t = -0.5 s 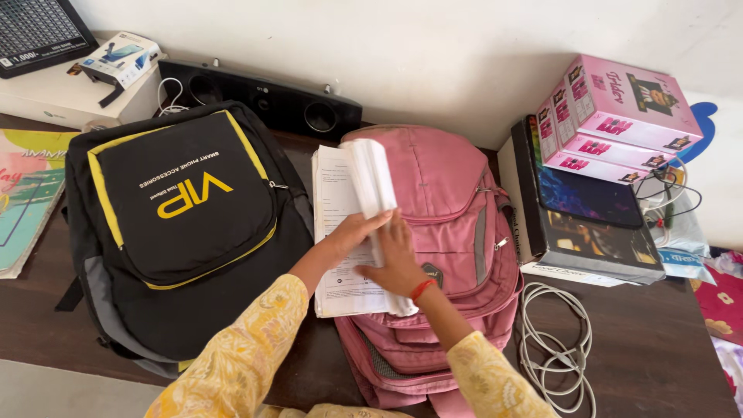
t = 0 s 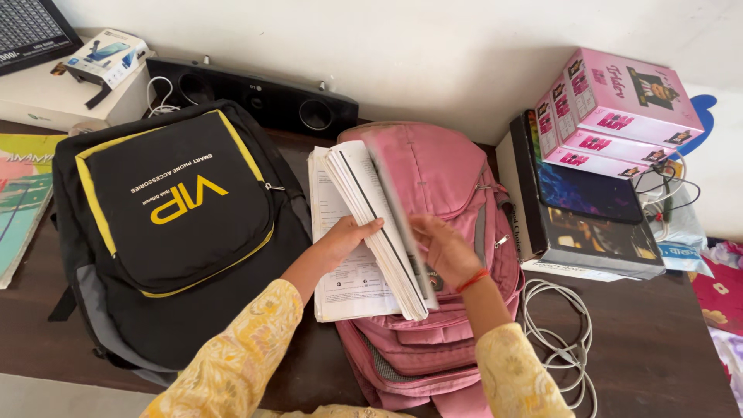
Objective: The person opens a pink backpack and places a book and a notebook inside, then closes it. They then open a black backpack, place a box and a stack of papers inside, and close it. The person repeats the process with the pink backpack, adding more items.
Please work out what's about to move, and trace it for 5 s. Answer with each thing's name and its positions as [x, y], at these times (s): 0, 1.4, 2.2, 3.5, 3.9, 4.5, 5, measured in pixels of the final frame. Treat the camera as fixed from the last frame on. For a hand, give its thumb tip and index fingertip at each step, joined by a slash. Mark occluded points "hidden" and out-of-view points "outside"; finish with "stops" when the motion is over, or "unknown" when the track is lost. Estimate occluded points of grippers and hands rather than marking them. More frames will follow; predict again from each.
left hand: [382, 221]/[386, 228] [375, 208]/[382, 222] [373, 207]/[381, 221] [366, 198]/[384, 223] [367, 200]/[384, 225] [382, 218]/[381, 220] [382, 215]/[384, 223]
right hand: [426, 221]/[409, 222] [442, 227]/[429, 227] [444, 225]/[429, 230] [442, 225]/[427, 231] [443, 219]/[427, 224] [381, 238]/[378, 214] [436, 212]/[423, 212]

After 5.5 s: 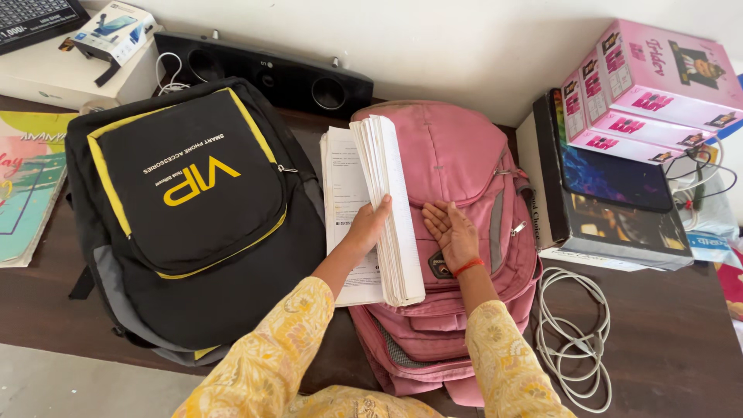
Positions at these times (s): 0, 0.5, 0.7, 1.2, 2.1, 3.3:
stack of white printed papers: [374, 214] [389, 215] stops
left hand: [388, 197]/[394, 210] [386, 197]/[389, 205] [385, 198]/[388, 204] [384, 198]/[385, 204] stops
right hand: [454, 204]/[437, 203] [463, 207]/[442, 208] [469, 208]/[442, 207] [469, 207]/[441, 209] [468, 208]/[442, 217] [468, 207]/[445, 221]

